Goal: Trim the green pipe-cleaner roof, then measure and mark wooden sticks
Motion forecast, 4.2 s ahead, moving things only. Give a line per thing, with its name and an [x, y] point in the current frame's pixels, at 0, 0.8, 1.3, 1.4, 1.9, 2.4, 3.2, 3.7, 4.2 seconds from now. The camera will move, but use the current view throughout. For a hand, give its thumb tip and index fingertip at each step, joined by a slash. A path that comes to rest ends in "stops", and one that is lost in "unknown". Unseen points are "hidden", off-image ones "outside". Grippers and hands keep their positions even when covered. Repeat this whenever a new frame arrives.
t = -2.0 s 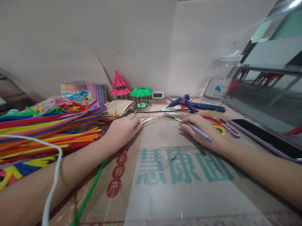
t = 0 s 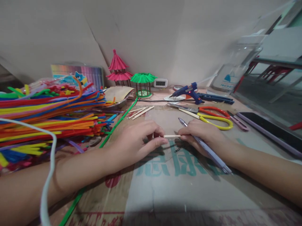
purple pen: [204, 146] [203, 144] [205, 145] [205, 145] [224, 154] [217, 150] [205, 155] [204, 156] [197, 151]
short wooden stick: [172, 136] [172, 135] [171, 135] [170, 135] [179, 132] [180, 135] [170, 141] [167, 149] [170, 136]
left hand: [165, 141]/[161, 139] [162, 140]/[159, 140] [162, 139]/[160, 139] [162, 137]/[160, 139] [162, 139]/[160, 141] [164, 142]/[160, 145] [172, 142]/[175, 144] [170, 138]/[165, 146] [167, 135]/[166, 137]
right hand: [181, 136]/[179, 139] [183, 134]/[181, 138] [183, 136]/[183, 138] [184, 136]/[183, 138] [183, 132]/[186, 134] [182, 134]/[181, 135] [176, 146]/[174, 151] [177, 148]/[173, 150] [177, 141]/[175, 143]

